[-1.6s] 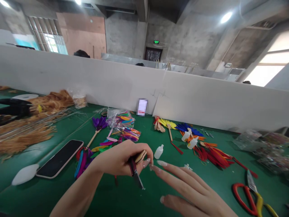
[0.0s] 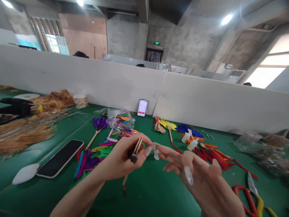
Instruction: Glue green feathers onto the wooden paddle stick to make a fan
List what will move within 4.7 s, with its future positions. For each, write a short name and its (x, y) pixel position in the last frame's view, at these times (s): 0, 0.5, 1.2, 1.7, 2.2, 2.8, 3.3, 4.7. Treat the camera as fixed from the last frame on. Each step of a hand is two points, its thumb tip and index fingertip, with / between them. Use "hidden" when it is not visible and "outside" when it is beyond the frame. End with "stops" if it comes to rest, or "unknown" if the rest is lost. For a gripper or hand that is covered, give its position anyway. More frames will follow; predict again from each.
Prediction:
wooden paddle stick with red tassel: (137, 148) (133, 160) (131, 158) (127, 167) (127, 165) (124, 168) (124, 169) (121, 175)
small knife with dark red handle: (133, 157) (139, 150) (140, 148) (132, 143) (135, 142) (132, 142) (130, 142) (126, 143)
left hand: (150, 150)/(151, 151) (147, 149)/(147, 151) (142, 149)/(144, 148) (148, 144)/(151, 147) (151, 145)/(148, 150) (147, 148)/(142, 153) (146, 150)/(142, 153) (147, 157)/(140, 157)
right hand: (212, 166)/(186, 180) (171, 193)/(159, 175) (156, 187)/(144, 173) (157, 203)/(153, 177) (153, 189)/(151, 171) (152, 189)/(150, 177) (152, 196)/(151, 183) (151, 209)/(149, 187)

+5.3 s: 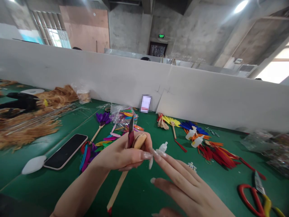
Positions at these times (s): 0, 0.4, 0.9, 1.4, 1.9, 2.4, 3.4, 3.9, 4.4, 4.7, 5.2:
small knife with dark red handle: (131, 137) (130, 137) (130, 138) (129, 136) (130, 138) (132, 136) (139, 132) stops
left hand: (151, 155)/(147, 154) (152, 153)/(146, 155) (150, 154)/(148, 158) (150, 154)/(147, 155) (151, 158)/(148, 157) (155, 149)/(156, 157) (152, 146)/(154, 151) (154, 149)/(154, 150) (152, 151)/(153, 155) (156, 144)/(157, 152) (158, 146)/(160, 157)
right hand: (158, 211)/(154, 185) (158, 212)/(154, 186) (162, 210)/(156, 187) (161, 212)/(155, 185) (161, 203)/(156, 183) (161, 205)/(158, 180) (158, 193)/(159, 179) (162, 196)/(160, 179) (158, 190)/(156, 169) (164, 190)/(157, 171) (165, 195)/(158, 174)

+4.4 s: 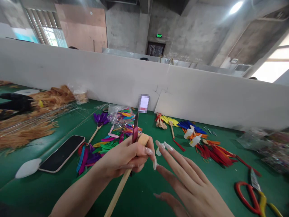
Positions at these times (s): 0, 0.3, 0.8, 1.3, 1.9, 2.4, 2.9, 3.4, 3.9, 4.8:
wooden paddle stick with red tassel: (127, 173) (128, 173) (127, 175) (127, 173) (131, 171) (133, 172) (135, 170) (130, 167) (146, 142) (152, 148)
small knife with dark red handle: (135, 135) (134, 135) (135, 135) (136, 134) (138, 133) (136, 135) (138, 142) (137, 141) (153, 149) (160, 160)
left hand: (150, 152)/(151, 156) (153, 145)/(155, 153) (156, 147)/(158, 158) (154, 147)/(153, 153) (154, 147)/(153, 149) (157, 146)/(156, 153) (158, 150)/(154, 155) (154, 142)/(152, 150) (150, 149)/(151, 150) (150, 155)/(150, 152)
right hand: (156, 192)/(154, 169) (162, 191)/(155, 172) (163, 196)/(156, 175) (161, 192)/(157, 176) (159, 183)/(156, 168) (161, 186)/(158, 170) (159, 186)/(158, 169) (165, 180)/(158, 165) (158, 180)/(156, 168) (156, 172)/(150, 155)

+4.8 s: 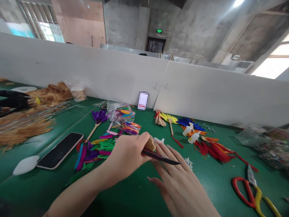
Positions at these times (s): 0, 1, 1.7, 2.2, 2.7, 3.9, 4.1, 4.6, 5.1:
wooden paddle stick with red tassel: (149, 145) (123, 163) (123, 164) (126, 167) (124, 204) outside outside outside outside
small knife with dark red handle: (157, 157) (129, 129) (130, 126) (128, 125) (125, 157) (152, 187) (128, 183) outside outside
left hand: (147, 151)/(147, 149) (147, 137)/(151, 144) (147, 137)/(148, 143) (147, 135)/(148, 142) (147, 161)/(142, 167) (171, 206)/(151, 203) (153, 194)/(133, 197) outside outside
right hand: (153, 168)/(147, 152) (155, 179)/(150, 164) (160, 174)/(152, 165) (158, 158)/(151, 153) (170, 155)/(165, 146) (183, 206)/(172, 203) outside outside outside/(160, 211)

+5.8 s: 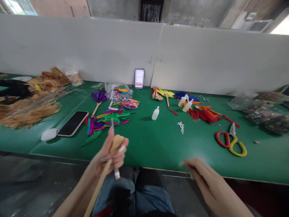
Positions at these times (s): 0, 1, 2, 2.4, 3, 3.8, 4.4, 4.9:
wooden paddle stick with red tassel: (103, 175) (91, 168) (94, 163) (98, 162) (119, 160) (151, 118) (155, 118) (157, 118)
small knife with dark red handle: (114, 145) (98, 144) (98, 136) (102, 137) (120, 127) (137, 101) (147, 116) (149, 119)
left hand: (118, 133)/(121, 148) (104, 130)/(102, 140) (103, 129)/(106, 136) (108, 128)/(109, 136) (128, 128)/(134, 137) (136, 102)/(139, 101) (142, 116)/(143, 120) (144, 119)/(146, 122)
right hand: (193, 175)/(183, 168) (205, 185)/(222, 173) (150, 140)/(157, 132) (183, 147)/(191, 141) (225, 180)/(221, 173) (148, 117)/(145, 115) (154, 113)/(152, 111) (153, 115)/(153, 113)

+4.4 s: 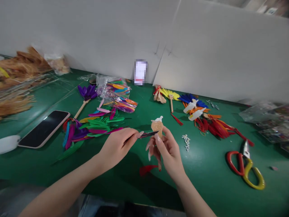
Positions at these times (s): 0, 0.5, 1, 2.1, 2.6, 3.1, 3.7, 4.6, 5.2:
wooden paddle stick with red tassel: (158, 142) (162, 144) (178, 147) (201, 147) (204, 148) (202, 147) (201, 149) (214, 158) hidden
small knife with dark red handle: (145, 135) (149, 139) (152, 133) (164, 132) (166, 133) (163, 134) (161, 132) (167, 135) (164, 135)
left hand: (139, 135)/(140, 140) (141, 139)/(144, 144) (142, 133)/(144, 142) (145, 142)/(138, 162) (149, 144)/(145, 163) (144, 144)/(142, 161) (142, 144)/(137, 162) (143, 146)/(143, 157) (143, 144)/(136, 163)
right hand: (157, 135)/(154, 127) (155, 138)/(155, 133) (181, 129)/(166, 122) (225, 115)/(176, 98) (218, 124)/(177, 114) (221, 116)/(178, 112) (224, 116)/(176, 105) (233, 125)/(192, 144) unknown

